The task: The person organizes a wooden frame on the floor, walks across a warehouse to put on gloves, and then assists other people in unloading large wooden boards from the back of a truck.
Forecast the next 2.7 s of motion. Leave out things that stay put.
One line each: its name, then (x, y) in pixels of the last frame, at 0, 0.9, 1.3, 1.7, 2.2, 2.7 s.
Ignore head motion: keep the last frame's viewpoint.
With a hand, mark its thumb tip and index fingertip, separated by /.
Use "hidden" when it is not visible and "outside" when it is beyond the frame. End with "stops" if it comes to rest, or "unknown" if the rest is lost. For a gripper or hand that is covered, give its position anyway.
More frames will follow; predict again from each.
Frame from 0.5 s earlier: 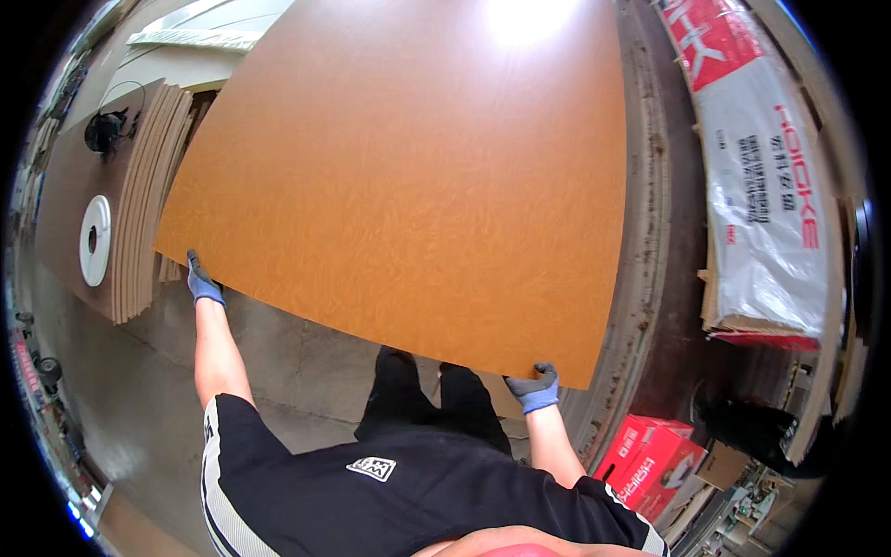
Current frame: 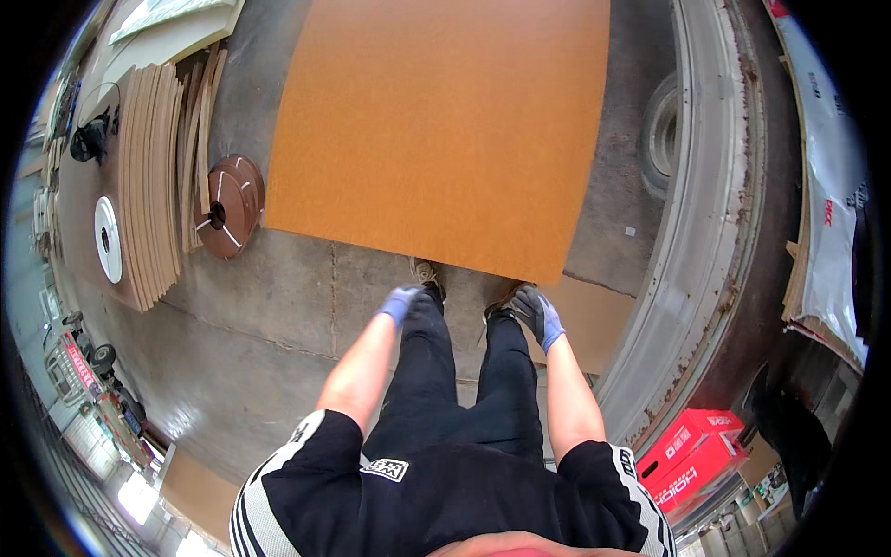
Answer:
large orange-brown wooden board: (439, 104) (444, 162) (466, 151) (457, 52) stops
left hand: (417, 287)/(422, 287) (411, 243)/(412, 251) (424, 249)/(423, 261) (477, 350)/(476, 349) (420, 461)/(433, 450) (390, 485)/(392, 480)
right hand: (534, 294)/(525, 289) (546, 274)/(556, 276) (547, 279)/(562, 279) (494, 412)/(495, 405) (487, 477)/(489, 460) (434, 476)/(430, 465)

